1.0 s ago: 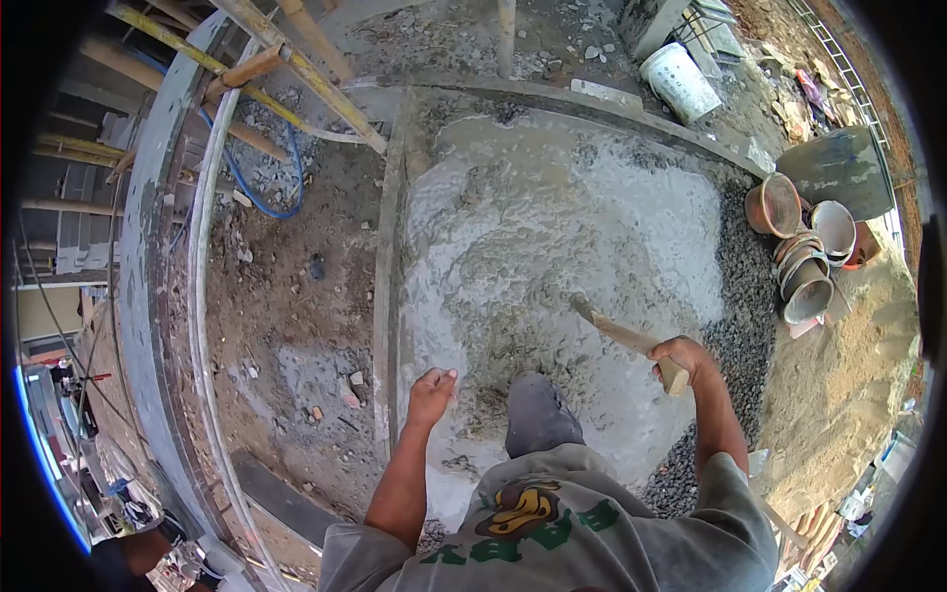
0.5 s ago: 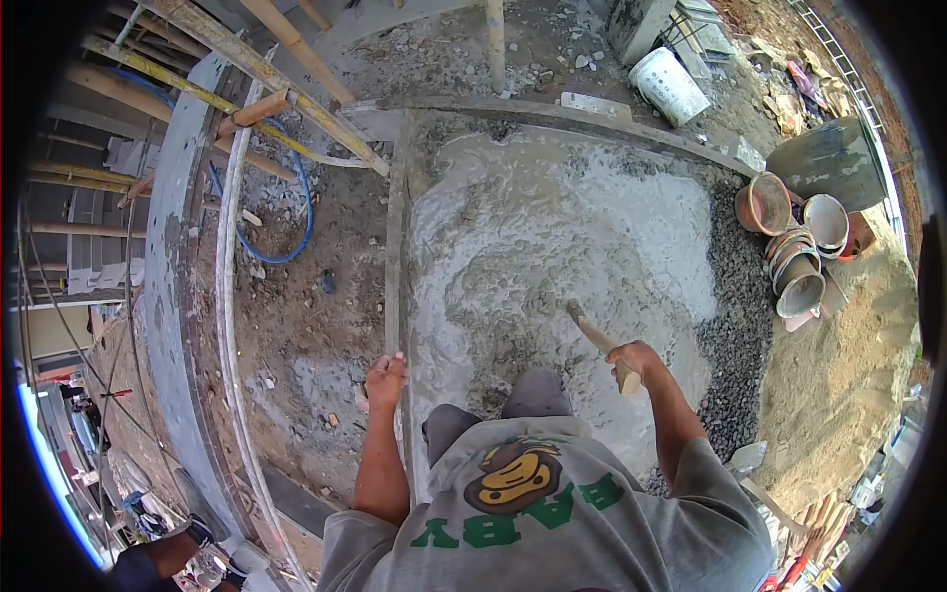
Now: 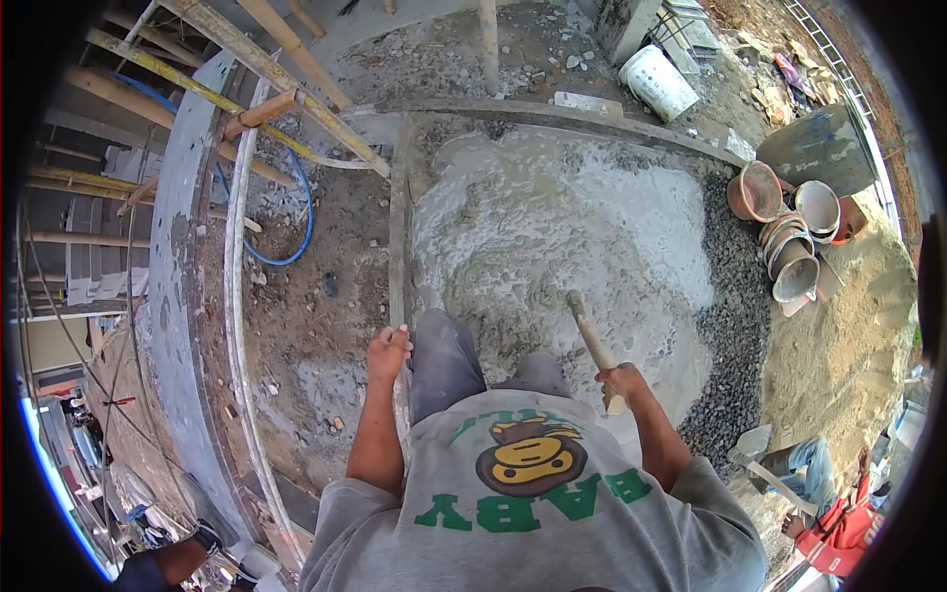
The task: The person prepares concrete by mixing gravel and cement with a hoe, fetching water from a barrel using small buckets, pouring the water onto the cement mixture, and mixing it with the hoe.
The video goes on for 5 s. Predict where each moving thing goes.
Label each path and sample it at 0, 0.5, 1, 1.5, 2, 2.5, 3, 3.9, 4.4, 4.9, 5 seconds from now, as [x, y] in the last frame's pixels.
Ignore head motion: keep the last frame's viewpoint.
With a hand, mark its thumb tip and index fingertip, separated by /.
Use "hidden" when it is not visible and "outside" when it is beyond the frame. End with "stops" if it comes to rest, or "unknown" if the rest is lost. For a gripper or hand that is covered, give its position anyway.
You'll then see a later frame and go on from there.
wooden-handled hoe: [590, 337] [584, 325] [585, 323] [571, 326] [569, 331] [572, 341] [583, 310] [530, 305] [640, 328] [702, 339] [698, 339]
left hand: [404, 328]/[407, 340] [414, 279]/[414, 291] [393, 209]/[389, 221] [383, 249]/[379, 259] [418, 230]/[414, 240] [398, 234]/[392, 242] [442, 242]/[434, 251] [475, 318]/[476, 321] [513, 370]/[509, 362] [656, 361]/[643, 369] [652, 366]/[640, 375]
right hand: [600, 378]/[604, 382] [599, 369]/[613, 377] [589, 365]/[606, 374] [564, 364]/[579, 372] [560, 366]/[576, 377] [556, 370]/[571, 381] [582, 320]/[586, 328] [507, 307]/[511, 316] [620, 318]/[615, 322] [701, 333]/[698, 335] [694, 334]/[690, 336]

